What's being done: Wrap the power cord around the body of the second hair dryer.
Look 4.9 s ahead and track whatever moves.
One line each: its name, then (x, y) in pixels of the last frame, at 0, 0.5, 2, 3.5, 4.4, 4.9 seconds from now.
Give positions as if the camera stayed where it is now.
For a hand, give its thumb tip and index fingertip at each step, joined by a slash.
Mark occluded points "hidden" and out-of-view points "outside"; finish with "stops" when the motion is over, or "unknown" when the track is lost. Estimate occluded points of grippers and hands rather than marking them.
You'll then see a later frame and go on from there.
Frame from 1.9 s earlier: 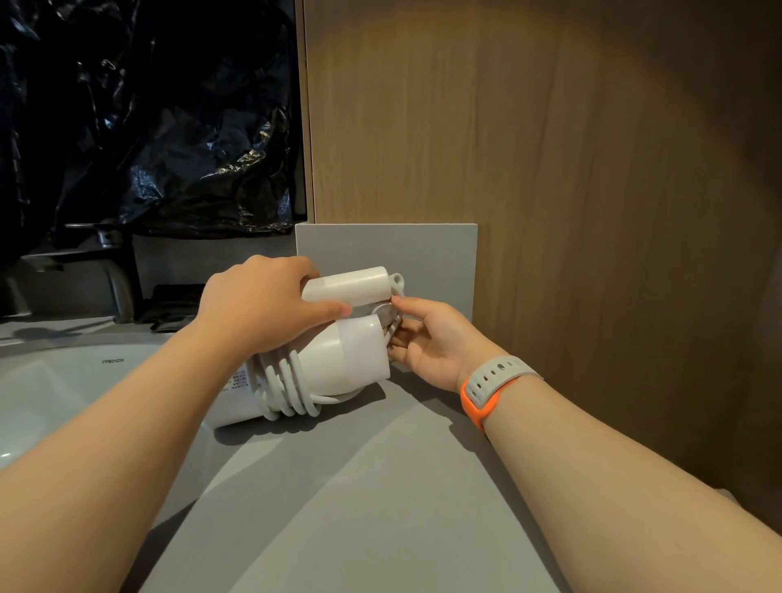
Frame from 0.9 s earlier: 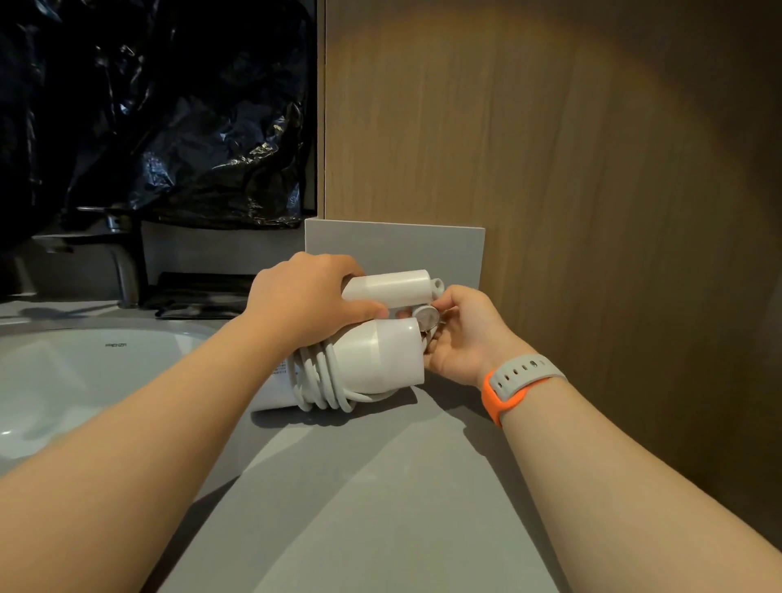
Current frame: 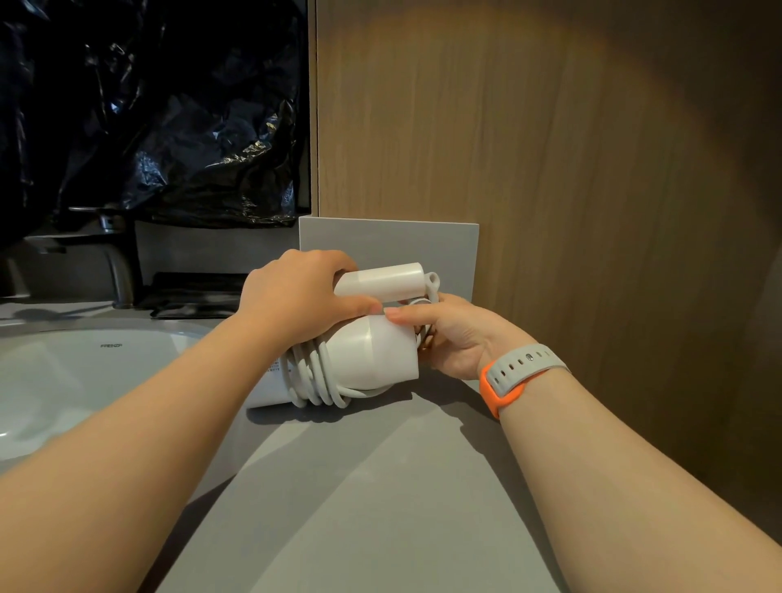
white hair dryer with cord: (345, 341) (337, 334) (339, 337) (332, 339) (365, 332) (356, 325)
left hand: (382, 295)/(360, 270) (375, 288)/(353, 265) (367, 287)/(341, 270) (293, 281)/(291, 303) (301, 302)/(307, 298) (302, 283)/(312, 293)
right hand: (382, 315)/(384, 296) (411, 300)/(397, 298) (386, 297)/(400, 293) (380, 291)/(402, 282) (420, 298)/(442, 272) (396, 326)/(418, 303)

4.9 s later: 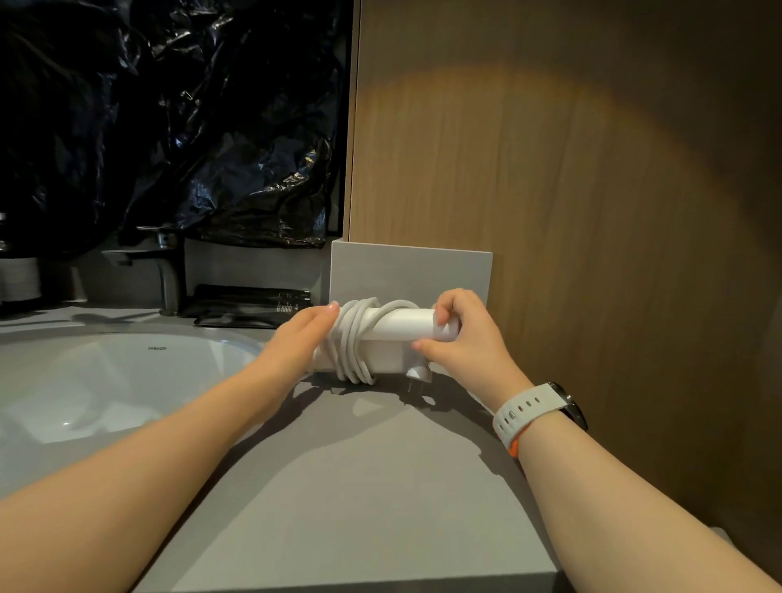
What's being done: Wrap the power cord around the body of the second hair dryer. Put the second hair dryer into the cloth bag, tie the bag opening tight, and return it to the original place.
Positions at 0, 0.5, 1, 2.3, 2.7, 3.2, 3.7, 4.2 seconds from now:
left hand: (339, 300)/(343, 309) (356, 373)/(342, 346) (362, 374)/(347, 332) outside outside outside outside outside
right hand: (416, 341)/(437, 322) (414, 378)/(427, 370) (415, 375)/(419, 361) outside outside outside outside outside

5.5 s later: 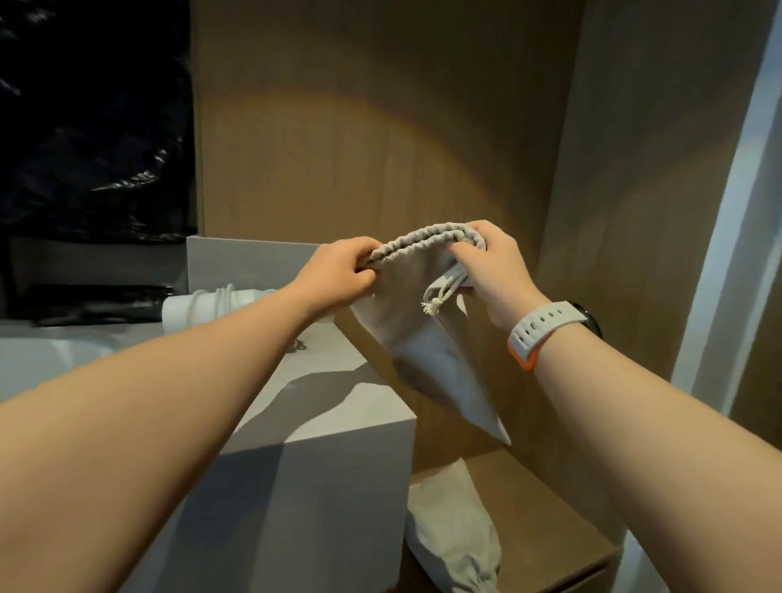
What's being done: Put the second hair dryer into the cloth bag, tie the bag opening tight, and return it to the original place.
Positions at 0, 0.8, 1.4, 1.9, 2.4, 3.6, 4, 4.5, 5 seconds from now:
beige drawstring cloth bag: (422, 318) (232, 320) (221, 333) (225, 331) (214, 324) (203, 355) (197, 392) (176, 377) (210, 393)
left hand: (368, 269)/(383, 261) (196, 293)/(195, 275) (167, 281)/(180, 286) (166, 304)/(168, 319) (137, 284)/(138, 289) (189, 345)/(193, 338) (218, 306)/(220, 301) (135, 271)/(151, 290) (142, 296)/(151, 314)
right hand: (452, 248)/(446, 246) (235, 263)/(233, 260) (230, 315)/(232, 301) (249, 287)/(265, 273) (256, 324)/(241, 293) (267, 309)/(274, 304) (236, 293)/(234, 308) (246, 308)/(249, 300) (284, 309)/(286, 287)

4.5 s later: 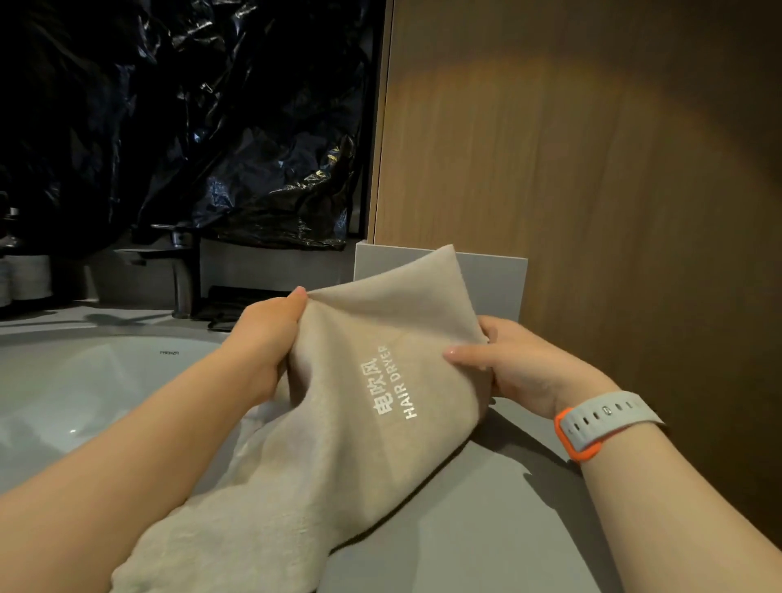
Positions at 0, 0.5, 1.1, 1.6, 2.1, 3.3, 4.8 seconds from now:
white hair dryer with cord: (405, 329) (405, 329) (405, 329) (423, 349) (401, 345) (357, 331) (389, 366)
beige drawstring cloth bag: (342, 428) (377, 451) (460, 507) (506, 488) (495, 489) (478, 487) (457, 459)
left hand: (307, 286)/(321, 309) (311, 316)/(317, 338) (389, 349)/(389, 354) (436, 385)/(424, 333) (389, 390)/(386, 338) (339, 344)/(333, 314) (361, 382)/(370, 308)
right hand: (435, 346)/(432, 332) (473, 347)/(475, 316) (479, 413)/(494, 400) (493, 427)/(509, 416) (474, 411)/(478, 364) (445, 427)/(454, 405) (427, 350)/(426, 354)

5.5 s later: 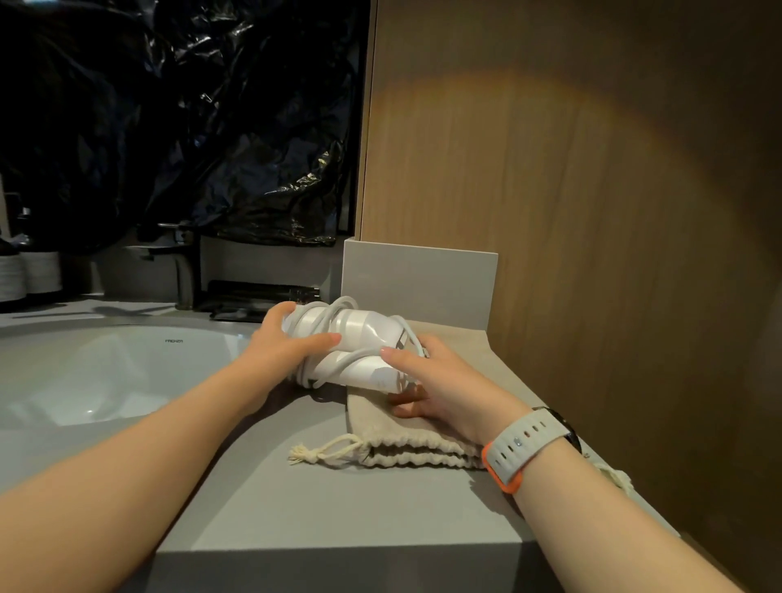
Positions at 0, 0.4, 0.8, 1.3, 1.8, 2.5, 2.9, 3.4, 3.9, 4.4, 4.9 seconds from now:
white hair dryer with cord: (349, 346) (363, 337) (401, 329) (460, 322) (459, 328) (545, 317) (645, 359) (608, 419) (597, 442) (568, 437) (515, 413)
beige drawstring cloth bag: (422, 410) (422, 410) (422, 410) (422, 410) (436, 407) (460, 406) (471, 401) (440, 418) (461, 398) (499, 413) (503, 388)
left hand: (340, 332)/(305, 302) (350, 338)/(313, 291) (358, 320)/(332, 262) (420, 396)/(418, 388) (446, 436)/(448, 441) (402, 392)/(453, 421) (441, 357)/(460, 382) (446, 263)/(498, 344) (477, 309)/(501, 340) (542, 322)/(550, 341) (494, 329)/(534, 350)
right hand: (375, 349)/(383, 335) (389, 351)/(405, 309) (451, 339)/(451, 337) (497, 334)/(495, 335) (493, 337)/(497, 340) (611, 344)/(609, 351) (764, 401)/(738, 394) (766, 472)/(724, 460) (690, 475)/(700, 483) (620, 440)/(626, 437) (529, 398)/(537, 394)

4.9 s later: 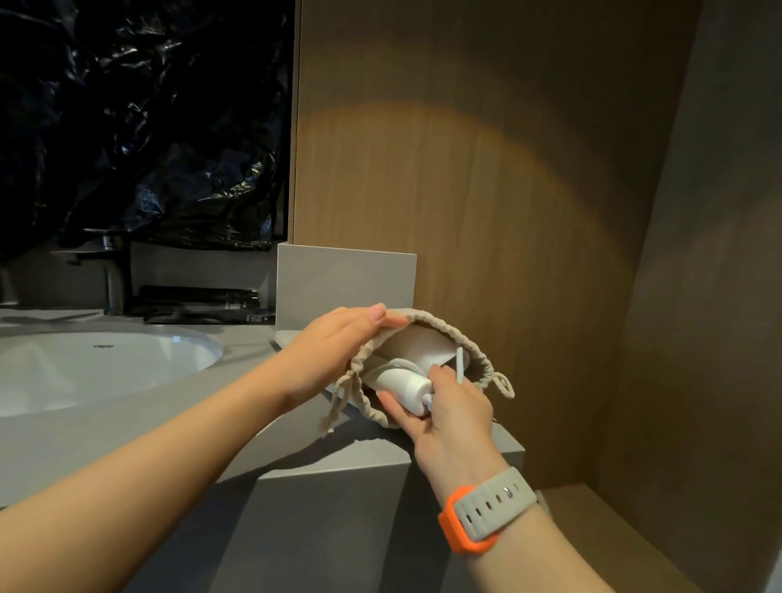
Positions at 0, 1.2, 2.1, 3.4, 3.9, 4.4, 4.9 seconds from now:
white hair dryer with cord: (409, 373) (355, 380) (341, 303) (319, 233) (318, 234) hidden hidden
beige drawstring cloth bag: (391, 348) (345, 338) (335, 298) (328, 291) (327, 291) (327, 288) (321, 271)
left hand: (381, 305)/(417, 322) (328, 413)/(334, 358) (304, 261)/(303, 256) (302, 243)/(305, 224) (312, 246)/(302, 232) (307, 227)/(301, 229) (303, 201)/(289, 193)
right hand: (418, 360)/(427, 358) (364, 397)/(387, 347) (374, 287)/(382, 266) (333, 246)/(348, 227) (330, 249)/(342, 228) (353, 226)/(349, 235) (361, 199)/(355, 194)

